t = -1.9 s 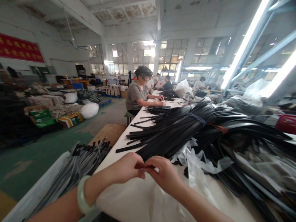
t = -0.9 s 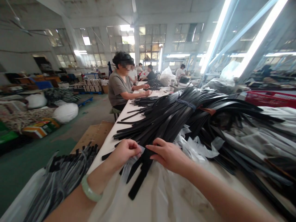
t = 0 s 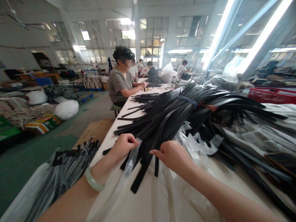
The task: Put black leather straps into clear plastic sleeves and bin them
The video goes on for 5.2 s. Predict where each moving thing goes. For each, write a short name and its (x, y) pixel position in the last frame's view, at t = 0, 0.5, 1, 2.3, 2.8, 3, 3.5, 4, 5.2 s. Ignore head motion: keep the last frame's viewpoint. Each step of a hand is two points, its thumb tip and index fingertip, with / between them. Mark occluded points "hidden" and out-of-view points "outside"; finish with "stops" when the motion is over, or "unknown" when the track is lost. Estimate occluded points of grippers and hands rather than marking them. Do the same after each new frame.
clear plastic sleeve: (128, 168) (129, 168) (129, 173) (131, 165) (137, 167) (134, 170) (134, 178) (136, 183) (137, 178)
black leather strap: (159, 133) (159, 133) (159, 133) (189, 118) (178, 115) (180, 115) (175, 120) (168, 125) (167, 125)
left hand: (140, 143)/(134, 146) (144, 146)/(139, 148) (147, 153)/(141, 154) (146, 152)/(143, 150) (152, 151)/(149, 155) (151, 147)/(151, 156) (142, 135)/(156, 156) (142, 135)/(156, 151) (152, 147)/(158, 162)
right hand: (150, 151)/(165, 160) (149, 153)/(153, 159) (149, 151)/(153, 157) (165, 135)/(168, 133) (156, 140)/(159, 138) (156, 140)/(160, 139) (150, 154)/(156, 156) (151, 146)/(150, 151) (163, 130)/(166, 137)

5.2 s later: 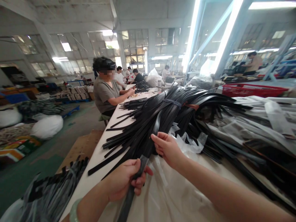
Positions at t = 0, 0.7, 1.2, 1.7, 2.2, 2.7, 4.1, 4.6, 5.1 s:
clear plastic sleeve: (128, 199) (130, 196) (128, 197) (129, 195) (128, 200) (85, 199) hidden hidden hidden
black leather strap: (154, 133) (150, 142) (144, 159) (134, 179) (130, 194) (81, 205) hidden hidden hidden
left hand: (142, 158)/(150, 173) (143, 158)/(152, 172) (143, 158)/(152, 172) (143, 156)/(149, 168) (145, 159)/(148, 171) (70, 213)/outside unknown
right hand: (150, 138)/(155, 145) (147, 141)/(149, 147) (150, 138)/(151, 145) (143, 145)/(146, 155) (142, 152)/(148, 160) (148, 147)/(150, 147) (143, 169)/(139, 167) (143, 166)/(139, 166) (155, 148)/(150, 144)

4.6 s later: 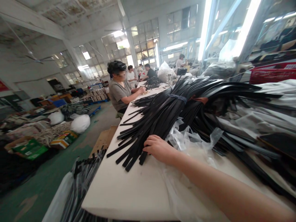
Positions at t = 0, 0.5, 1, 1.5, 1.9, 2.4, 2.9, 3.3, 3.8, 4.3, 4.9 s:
clear plastic sleeve: hidden (137, 145) (148, 134) (143, 137) (139, 146) (139, 151) (140, 158) (142, 157) (142, 159) (142, 161) (141, 167)
black leather strap: hidden (157, 117) (160, 127) (155, 121) (154, 120) (154, 120) (153, 115) (155, 114) (156, 114) (156, 114) (156, 118)
right hand: (146, 153)/(143, 153) (153, 138)/(150, 135) (153, 133)/(158, 142) (147, 140)/(153, 146) (149, 140)/(153, 146) (147, 143)/(152, 148) (154, 127)/(163, 137) (150, 132)/(162, 139) (148, 139)/(160, 142) (152, 128)/(153, 126) (148, 133)/(155, 133)

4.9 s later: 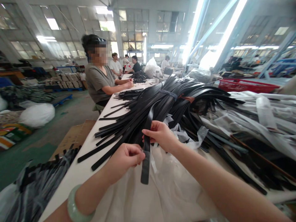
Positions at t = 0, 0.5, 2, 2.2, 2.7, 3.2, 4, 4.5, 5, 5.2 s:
clear plastic sleeve: (131, 175) (129, 175) (117, 185) (117, 186) (116, 187) (113, 191) (110, 189) (104, 215) hidden hidden
black leather strap: (151, 113) (152, 115) (147, 132) (142, 138) (131, 156) (119, 179) (111, 186) (105, 212) hidden hidden
left hand: (147, 156)/(139, 165) (147, 152)/(144, 162) (143, 148)/(139, 160) (143, 147)/(139, 159) (143, 146)/(139, 158) (143, 146)/(139, 159) (138, 141)/(135, 155) (133, 153)/(133, 161) unknown
right hand: (141, 130)/(148, 131) (143, 126)/(151, 131) (147, 123)/(141, 127) (140, 131)/(133, 137) (149, 121)/(144, 124) (148, 121)/(143, 128) (136, 136)/(136, 146) (138, 138)/(139, 142) (126, 175)/(123, 162) (131, 160)/(129, 152)

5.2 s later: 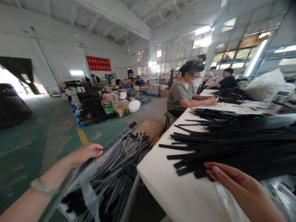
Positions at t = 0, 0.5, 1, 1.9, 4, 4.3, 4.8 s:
left hand: (107, 153)/(105, 156) (136, 126)/(135, 125) outside/(279, 126) outside outside (257, 195)/(249, 196) unknown
right hand: (214, 171)/(208, 164) (213, 167)/(206, 165) (228, 200)/(212, 164) unknown

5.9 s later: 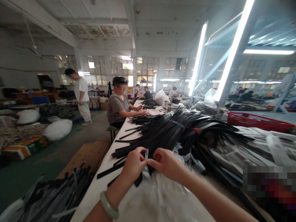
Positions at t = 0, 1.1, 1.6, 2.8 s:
clear plastic sleeve: (146, 166) (135, 169) (131, 170) (141, 171)
black leather strap: hidden (163, 145) (174, 136) (169, 139)
left hand: (146, 161)/(147, 152) (141, 160)/(141, 147) (140, 160)/(139, 149) (144, 166)/(147, 152)
right hand: (151, 159)/(158, 163) (147, 166)/(148, 168) (156, 151)/(158, 154) (157, 156)/(159, 158)

